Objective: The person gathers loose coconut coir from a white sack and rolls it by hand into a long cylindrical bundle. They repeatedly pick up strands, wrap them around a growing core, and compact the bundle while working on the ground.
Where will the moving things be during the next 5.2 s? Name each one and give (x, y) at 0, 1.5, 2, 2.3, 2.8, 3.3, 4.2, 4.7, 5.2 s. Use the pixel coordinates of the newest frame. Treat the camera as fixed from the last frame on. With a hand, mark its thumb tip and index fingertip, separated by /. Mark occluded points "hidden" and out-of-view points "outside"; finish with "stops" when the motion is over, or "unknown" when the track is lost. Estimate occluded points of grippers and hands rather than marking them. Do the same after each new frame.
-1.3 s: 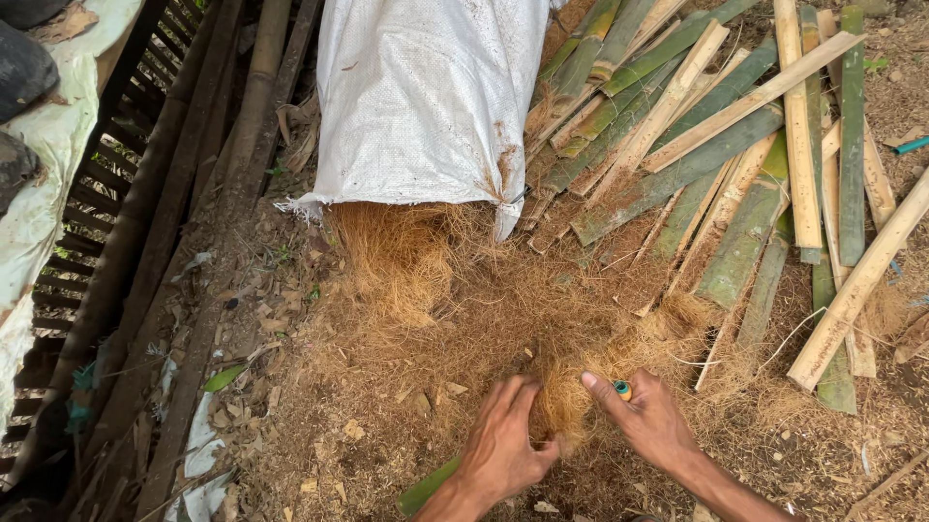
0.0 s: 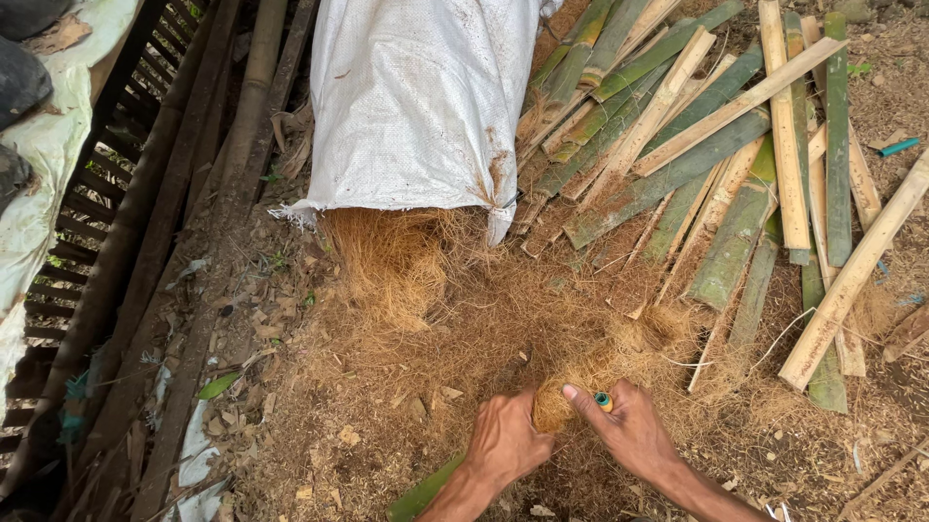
coir-wrapped bamboo slat: (559, 399) (555, 368) (565, 424) (585, 458) (568, 412) (576, 425) (551, 358) (567, 363) (562, 368)
yellow thread spool with teal core: (604, 402) (591, 394) (586, 457) (614, 357) (595, 491) (600, 383) (603, 392) (594, 375) (600, 376)
left hand: (534, 426)/(530, 372) (554, 409)/(534, 349) (547, 425)/(556, 408) (557, 486)/(571, 425) (529, 432)/(547, 414) (540, 434)/(545, 413) (527, 389)/(531, 349) (552, 409)/(545, 319) (544, 398)/(540, 350)
right hand: (567, 391)/(608, 420) (562, 400)/(579, 396) (586, 445)/(596, 446) (563, 364)/(567, 361) (573, 462)/(613, 468) (563, 392)/(561, 394) (568, 401)/(581, 396) (556, 371)/(605, 404) (564, 374)/(615, 408)

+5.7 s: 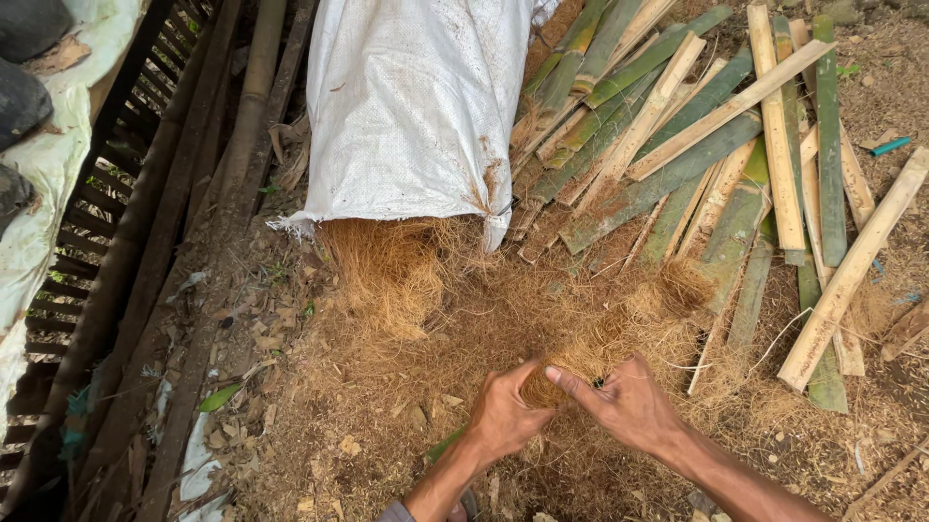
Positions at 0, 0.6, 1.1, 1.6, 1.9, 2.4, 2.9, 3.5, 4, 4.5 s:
coir-wrapped bamboo slat: (560, 374) (564, 376) (543, 353) (565, 452) (569, 420) (555, 456) (530, 360) (591, 503) (528, 344) (550, 346)
yellow thread spool with teal core: (598, 383) (613, 390) (611, 450) (603, 403) (617, 383) (568, 465) (599, 440) (576, 389) (626, 382) (578, 413)
left hand: (554, 405)/(541, 348) (579, 402)/(571, 371) (540, 382)/(519, 358) (550, 467)/(538, 449) (527, 439)/(529, 417) (537, 455)/(532, 451) (507, 390)/(496, 377) (594, 494)/(560, 474) (550, 378)/(525, 321) (553, 376)/(546, 357)
right hand: (562, 382)/(613, 415) (567, 384)/(570, 400) (579, 440)/(605, 462) (600, 420)/(630, 417) (562, 392)/(582, 421) (568, 471)/(589, 466) (557, 416)/(577, 441) (537, 398)/(580, 404) (586, 366)/(612, 399) (562, 399)/(576, 411)

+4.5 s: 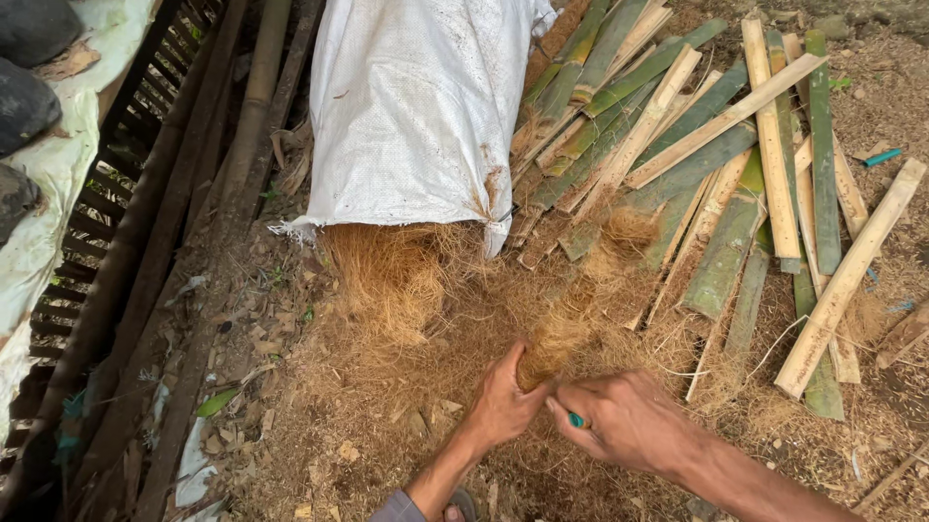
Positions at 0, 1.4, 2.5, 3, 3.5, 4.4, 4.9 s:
coir-wrapped bamboo slat: (549, 352) (589, 405) (611, 442) (568, 415) (590, 461) (537, 342) (570, 401)
yellow thread spool with teal core: (576, 419) (629, 435) (622, 401) (602, 490) (592, 388) (605, 448) (653, 364)
left hand: (551, 382)/(545, 363) (525, 396)/(539, 371) (541, 432)/(568, 408) (532, 408)/(544, 391) (552, 443)/(573, 431) (521, 376)/(512, 339) (551, 424)/(560, 379)
right hand: (560, 405)/(575, 417) (582, 419)/(586, 442) (570, 403)/(579, 426) (601, 464)/(609, 481) (566, 400)/(607, 411) (567, 421)/(591, 450) (617, 356)/(648, 361)

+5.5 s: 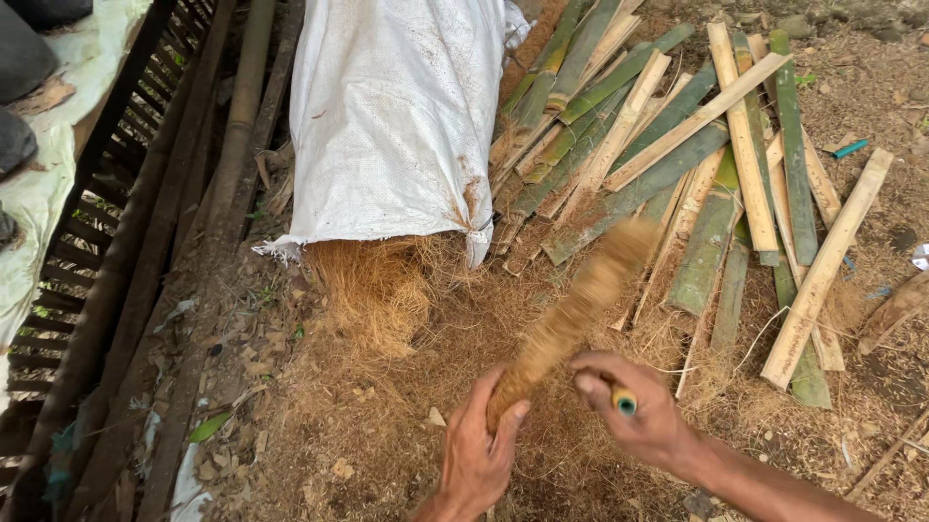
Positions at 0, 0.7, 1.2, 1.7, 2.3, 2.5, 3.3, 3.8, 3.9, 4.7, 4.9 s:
coir-wrapped bamboo slat: (534, 362) (594, 360) (619, 333) (634, 330) (631, 318) (627, 319) (630, 326) (614, 323) (614, 323) (586, 367) (579, 362)
yellow thread spool with teal core: (624, 402) (637, 356) (659, 329) (677, 326) (668, 329) (666, 328) (666, 335) (651, 336) (653, 339) (627, 368) (630, 361)
handful of loose coconut coir: hidden hidden hidden (389, 334) (274, 263) (349, 310) (413, 266) (416, 309) (406, 290) (451, 310) (510, 323)
left hand: (519, 402)/(508, 369) (590, 400)/(596, 362) (405, 330)/(336, 294) (401, 400)/(411, 376) (286, 317)/(271, 313) (326, 373)/(326, 349) (407, 245)/(401, 225) (385, 344)/(387, 316) (377, 331)/(376, 307) (458, 349)/(437, 311) (525, 346)/(512, 311)
right hand: (581, 383)/(572, 374) (602, 358)/(626, 359) (623, 326)/(658, 342) (640, 322)/(677, 335) (627, 322)/(665, 333) (626, 324)/(662, 335) (629, 328)/(663, 339) (612, 331)/(654, 345) (612, 331)/(654, 343) (595, 379)/(609, 370) (599, 380)/(599, 356)

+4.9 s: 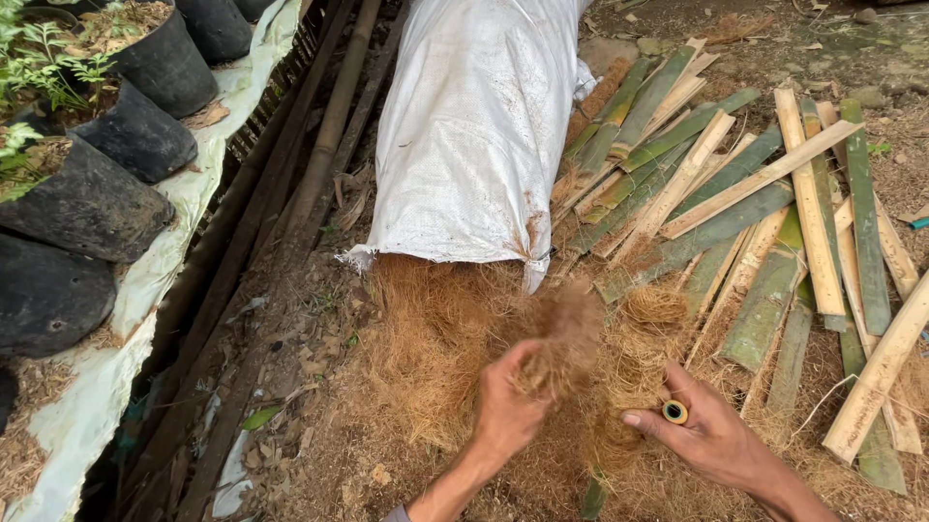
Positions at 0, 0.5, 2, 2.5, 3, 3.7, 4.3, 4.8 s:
coir-wrapped bamboo slat: (621, 406) (647, 400) (658, 400) (662, 402) (673, 386) (675, 342) (679, 352) (676, 360)
yellow thread spool with teal core: (675, 412) (698, 413) (718, 415) (724, 410) (734, 401) (727, 356) (729, 365) (744, 365)
handful of loose coconut coir: (555, 355) (611, 370) (491, 336) (531, 341) (392, 325) (559, 393) (599, 411) (562, 404)
left hand: (568, 380)/(558, 344) (608, 427)/(599, 396) (506, 358)/(483, 314) (537, 375)/(532, 325) (409, 334)/(384, 319) (590, 434)/(562, 412) (613, 446)/(562, 381) (539, 394)/(548, 383)
right hand: (641, 426)/(642, 403) (652, 425)/(665, 434) (668, 418)/(704, 441) (677, 414)/(708, 440) (683, 407)/(725, 431) (678, 341)/(706, 375) (686, 352)/(699, 373) (696, 351)/(705, 373)

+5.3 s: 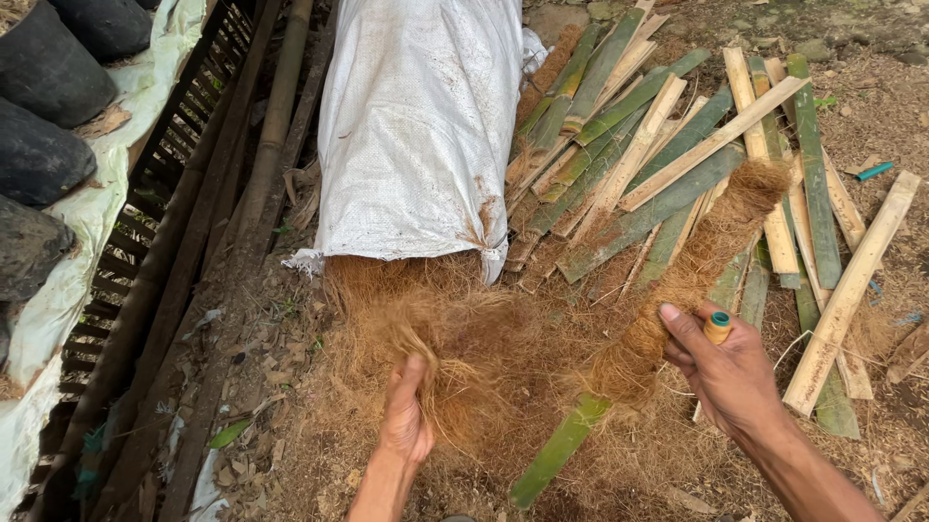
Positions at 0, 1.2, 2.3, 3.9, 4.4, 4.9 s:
coir-wrapped bamboo slat: (646, 336) (622, 351) (613, 352) hidden hidden (577, 368)
yellow thread spool with teal core: (717, 326) (683, 333) (662, 362) hidden hidden hidden
handful of loose coconut coir: (450, 370) (548, 408) (550, 388) hidden hidden hidden
left hand: (423, 350)/(425, 338) (558, 414)/(556, 401) (516, 411)/(532, 362) unknown
right hand: (673, 319)/(686, 344) (645, 319)/(652, 332) (621, 340)/(625, 361) unknown

